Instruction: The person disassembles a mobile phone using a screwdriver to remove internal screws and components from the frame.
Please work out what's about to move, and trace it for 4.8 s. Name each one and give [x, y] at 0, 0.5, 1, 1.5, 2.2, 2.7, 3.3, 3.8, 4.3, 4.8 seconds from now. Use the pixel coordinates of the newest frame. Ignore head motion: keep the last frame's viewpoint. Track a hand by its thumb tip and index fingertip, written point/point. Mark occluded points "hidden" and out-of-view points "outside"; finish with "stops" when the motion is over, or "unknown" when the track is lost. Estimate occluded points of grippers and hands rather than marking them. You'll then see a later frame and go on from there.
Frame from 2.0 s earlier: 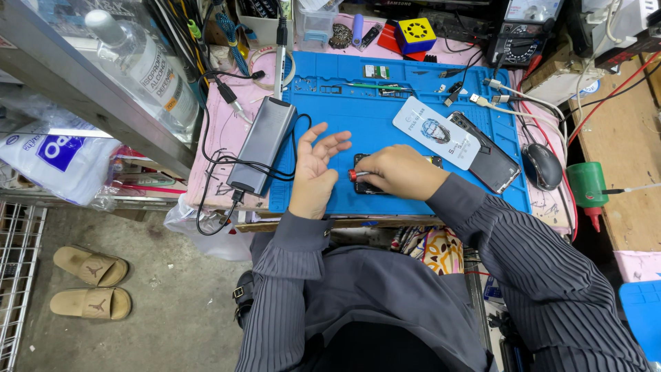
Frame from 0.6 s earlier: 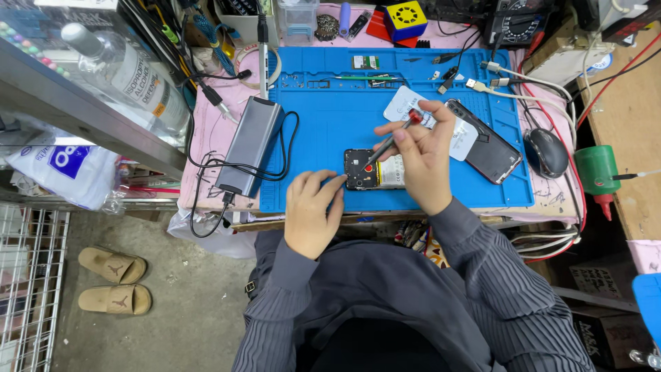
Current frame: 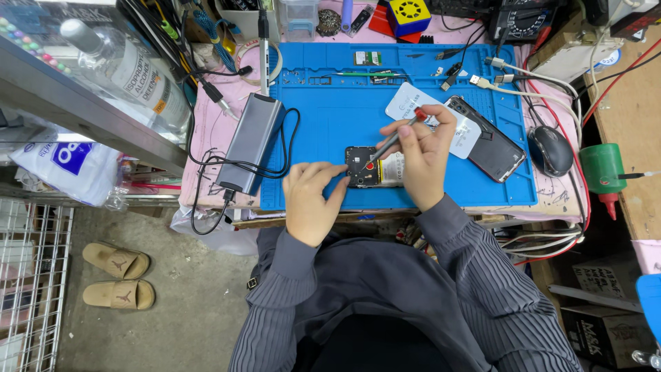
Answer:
silver screwdriver with red cap: [393, 139] [457, 130] [450, 126] [446, 128] [442, 129] [422, 159] [413, 167] [406, 160] [385, 165] [410, 152]
left hand: [346, 181]/[345, 170] [349, 118]/[346, 119] [299, 53]/[302, 53] [293, 69]/[286, 70] [350, 130]/[350, 132] [352, 161]/[345, 138] [344, 156]/[340, 138] [340, 147]/[332, 129] [330, 140]/[323, 134] [347, 150]/[339, 130]
right hand: [404, 128]/[423, 109] [473, 121]/[490, 110] [467, 114]/[487, 102] [462, 113]/[478, 100] [458, 116]/[475, 102] [450, 157]/[471, 136] [439, 173]/[459, 161] [429, 164]/[452, 152] [388, 175]/[419, 177] [416, 155]/[456, 143]

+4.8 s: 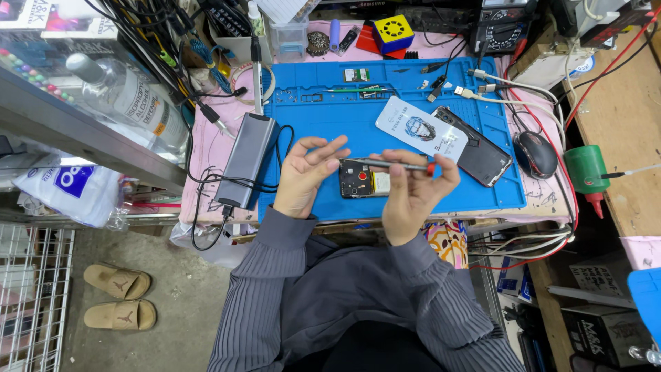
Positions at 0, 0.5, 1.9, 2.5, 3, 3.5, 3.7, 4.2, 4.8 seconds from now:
silver screwdriver with red cap: [390, 164] [380, 165] [368, 160] [361, 165] [345, 165] [341, 167] [346, 166] [350, 163] [413, 138]
left hand: [334, 164]/[326, 146] [345, 206]/[343, 193] [348, 210]/[347, 193] [346, 209]/[347, 190] [346, 209]/[346, 190] [346, 208]/[345, 191] [345, 208]/[346, 191] [345, 208]/[345, 191] [346, 204]/[335, 176]
right hand: [396, 167]/[431, 155] [381, 165]/[405, 142] [370, 161]/[387, 134] [361, 169]/[375, 142] [349, 174]/[338, 144] [342, 176]/[338, 149] [345, 172]/[345, 146] [352, 165]/[359, 137] [427, 130]/[446, 113]

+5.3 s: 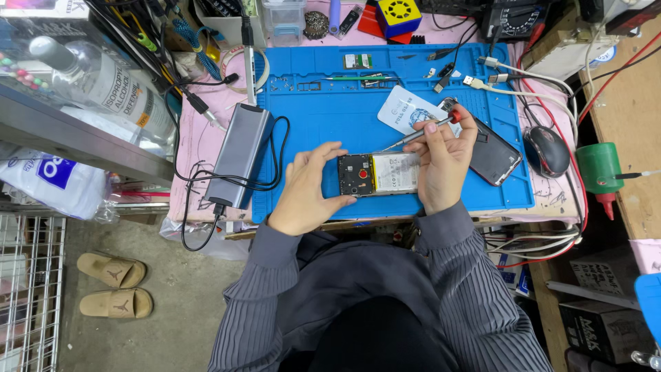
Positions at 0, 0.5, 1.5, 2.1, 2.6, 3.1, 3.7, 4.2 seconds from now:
silver screwdriver with red cap: [419, 133] [424, 144] [399, 145] [363, 144] [352, 148] [338, 137] [345, 140] [334, 135]
left hand: [353, 206]/[339, 143] [351, 206]/[340, 166] [351, 204]/[330, 160] [349, 203]/[331, 149] [349, 204]/[331, 152] [347, 203]/[326, 148] [346, 205]/[326, 147] [346, 204]/[321, 143]
right hand: [432, 126]/[454, 104] [434, 137]/[468, 111] [400, 145]/[432, 119] [362, 146]/[381, 118] [350, 152]/[360, 121] [339, 151]/[340, 117] [326, 142]/[333, 113] [334, 148]/[333, 118]

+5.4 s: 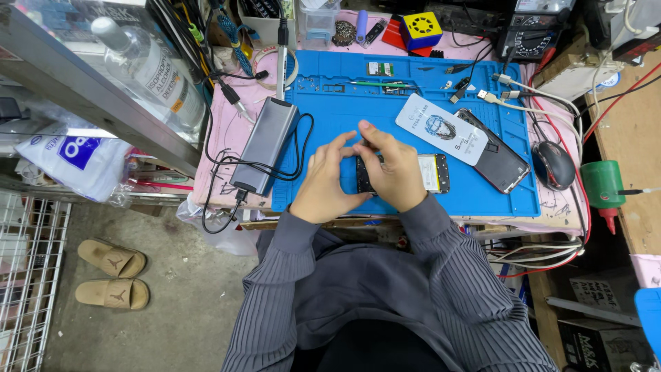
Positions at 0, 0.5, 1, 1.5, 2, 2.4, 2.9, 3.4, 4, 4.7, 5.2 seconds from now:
silver screwdriver with red cap: [369, 145] [508, 161] [503, 175] [465, 171] [463, 173] [450, 179] [448, 183] [457, 173] [457, 171] [454, 177] [455, 178]
opened black phone with exposed white battery: [403, 174] [404, 176] [388, 177] stops
left hand: [368, 199]/[349, 132] [405, 207]/[391, 154] [391, 206]/[383, 154] [414, 221]/[418, 187] [416, 213]/[417, 184] [415, 213]/[419, 185] [430, 200]/[435, 177] [447, 189]/[445, 177] [444, 195]/[439, 179] stops
right hand: [360, 148]/[364, 125] [514, 154]/[549, 141] [505, 171]/[541, 151] [465, 170]/[493, 145] [460, 176]/[488, 152] [438, 183]/[452, 164] [448, 184]/[456, 168] [454, 178]/[469, 154] [452, 184]/[464, 155] [446, 184]/[461, 161] [448, 185]/[460, 158]

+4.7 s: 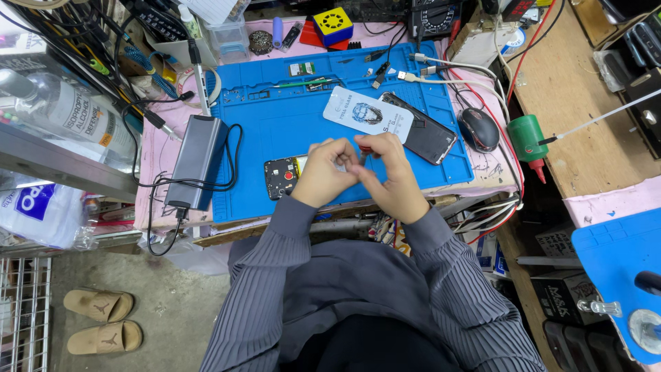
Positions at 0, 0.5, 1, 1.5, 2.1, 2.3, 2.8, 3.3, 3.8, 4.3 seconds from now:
silver screwdriver with red cap: [362, 157] [366, 158] [384, 146] [378, 142] [365, 142] [365, 144] [360, 140] [365, 136] [365, 136] [370, 139]
left hand: [365, 173]/[357, 161] [365, 175]/[356, 164] [354, 175]/[350, 174] [314, 141]/[317, 134] [315, 139]/[318, 127] [349, 157]/[348, 130] [368, 156]/[359, 142] [362, 158]/[362, 140] [360, 155]/[361, 146] [356, 169]/[354, 153]
right hand: [360, 165]/[361, 141] [363, 166]/[362, 138] [382, 151]/[401, 120] [377, 147]/[393, 115] [358, 151]/[357, 124] [368, 147]/[368, 116] [364, 148]/[360, 122] [367, 144]/[366, 115] [368, 145]/[365, 115] [371, 139]/[383, 107]

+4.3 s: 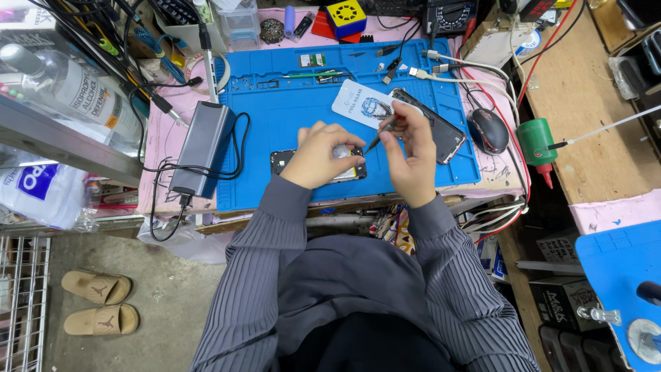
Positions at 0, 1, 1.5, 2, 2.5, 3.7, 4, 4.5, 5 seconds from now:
silver screwdriver with red cap: [380, 135] [370, 137] [354, 136] [360, 132] [364, 129] [365, 136] [372, 135] [373, 131] [355, 127]
left hand: [364, 166]/[362, 149] [344, 154]/[348, 147] [357, 155]/[353, 148] [357, 152]/[356, 138] [361, 154]/[359, 143] [364, 158]/[358, 143] [353, 164]/[351, 155] [326, 135]/[329, 131] [344, 147]/[348, 133]
right hand: [382, 136]/[395, 104] [366, 147]/[370, 119] [357, 143]/[350, 118] [364, 139]/[357, 108] [365, 140]/[358, 111] [366, 143]/[363, 114] [375, 134]/[383, 102] [375, 130]/[386, 98] [358, 134]/[348, 104]

